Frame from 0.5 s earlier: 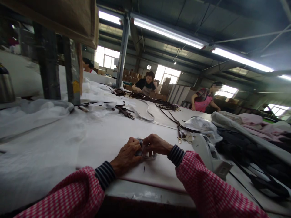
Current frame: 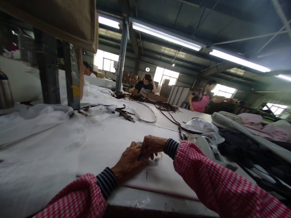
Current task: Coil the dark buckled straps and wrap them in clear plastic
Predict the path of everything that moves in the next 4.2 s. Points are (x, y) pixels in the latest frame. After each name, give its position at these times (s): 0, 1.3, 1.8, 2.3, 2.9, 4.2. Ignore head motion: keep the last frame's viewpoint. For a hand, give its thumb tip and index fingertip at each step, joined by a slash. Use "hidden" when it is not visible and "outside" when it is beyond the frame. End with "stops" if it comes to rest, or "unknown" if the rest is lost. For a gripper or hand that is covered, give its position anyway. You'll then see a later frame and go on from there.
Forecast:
coiled dark buckled strap in clear plastic: (143, 151) (145, 153) (145, 152) (153, 151) (162, 150) (161, 143)
left hand: (147, 160)/(152, 158) (144, 165)/(146, 162) (147, 165)/(145, 164) unknown
right hand: (147, 156)/(146, 159) (150, 169)/(145, 164) (149, 173)/(145, 163) (250, 184)/(239, 171) (240, 162)/(233, 166) (248, 177)/(252, 186)

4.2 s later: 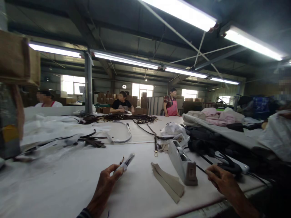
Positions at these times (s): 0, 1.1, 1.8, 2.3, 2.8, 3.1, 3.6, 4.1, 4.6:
coiled dark buckled strap in clear plastic: (124, 165) (120, 166) (121, 168) (118, 173) (115, 173) (117, 173) (117, 171) stops
left hand: (124, 166)/(124, 172) (122, 168)/(122, 172) (119, 163)/(118, 175) (116, 164)/(120, 170) (113, 166)/(116, 168) (114, 165)/(117, 169) (115, 162)/(119, 172) (115, 162)/(118, 171) (113, 162)/(117, 172)
right hand: (201, 169)/(207, 176) (122, 166)/(128, 173) (121, 166)/(125, 175) (119, 168)/(123, 176) (116, 168)/(120, 175) (119, 167)/(121, 174) (120, 167)/(123, 176) (120, 171)/(123, 175) (118, 169)/(122, 173)

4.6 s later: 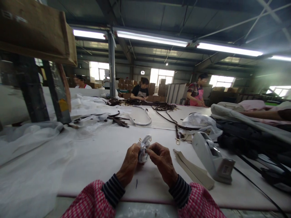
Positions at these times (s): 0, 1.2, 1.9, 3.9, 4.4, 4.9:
left hand: (141, 142)/(143, 151) (142, 143)/(142, 153) (143, 145)/(144, 154) (147, 152)/(143, 154) unknown
right hand: (146, 149)/(149, 154) (148, 149)/(151, 154) (146, 151)/(150, 155) (227, 154)/(228, 155) (228, 149)/(227, 149) (233, 162)/(232, 167)

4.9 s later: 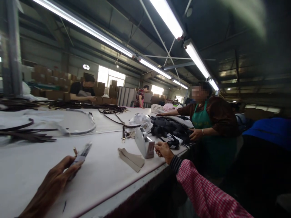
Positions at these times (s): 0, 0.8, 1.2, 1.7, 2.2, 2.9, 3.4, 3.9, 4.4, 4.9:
coiled dark buckled strap in clear plastic: (82, 156) (78, 156) (79, 155) (74, 162) (73, 165) hidden hidden hidden hidden hidden
long dark buckled strap in clear plastic sleeve: (85, 131) (85, 131) (85, 131) (85, 131) (85, 131) (85, 131) (85, 131) (85, 131) (85, 131) (71, 135)
left hand: (82, 161)/(77, 166) (80, 158)/(77, 165) (81, 158)/(77, 165) (73, 155)/(71, 166) (69, 157)/(73, 164) (86, 165)/(86, 163) unknown
right hand: (154, 143)/(154, 146) (84, 155)/(91, 157) (81, 157)/(90, 157) (75, 156)/(87, 157) (76, 160)/(84, 164) unknown

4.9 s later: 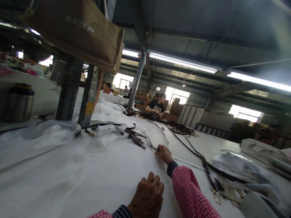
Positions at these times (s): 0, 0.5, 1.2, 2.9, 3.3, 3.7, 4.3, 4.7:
long dark buckled strap in clear plastic sleeve: (156, 148) (175, 192) (191, 216) (171, 193) (162, 187) (170, 194) outside outside
left hand: (160, 197)/(161, 191) (164, 202)/(164, 193) outside (171, 208)/(164, 212) (168, 193)/(161, 200) (176, 202)/(167, 208) outside (187, 213)/(191, 216)
right hand: (155, 151)/(157, 151) (200, 209)/(196, 201) outside outside (213, 200)/(214, 193) (226, 202)/(229, 201) unknown

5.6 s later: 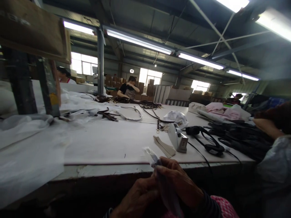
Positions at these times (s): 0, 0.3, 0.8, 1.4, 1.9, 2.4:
long dark buckled strap in clear plastic sleeve: (161, 177) (156, 173) (167, 178) (159, 170) (155, 158) (148, 153)
left hand: (164, 191)/(171, 194) (158, 175)/(165, 183) (166, 183)/(168, 194) (156, 172)/(158, 186) (154, 166)/(154, 178) (153, 144)/(157, 150)
right hand: (155, 166)/(154, 172) (166, 179)/(167, 187) (177, 162)/(169, 162) (170, 163)/(162, 158) (162, 149)/(156, 146) (150, 154)/(147, 161)

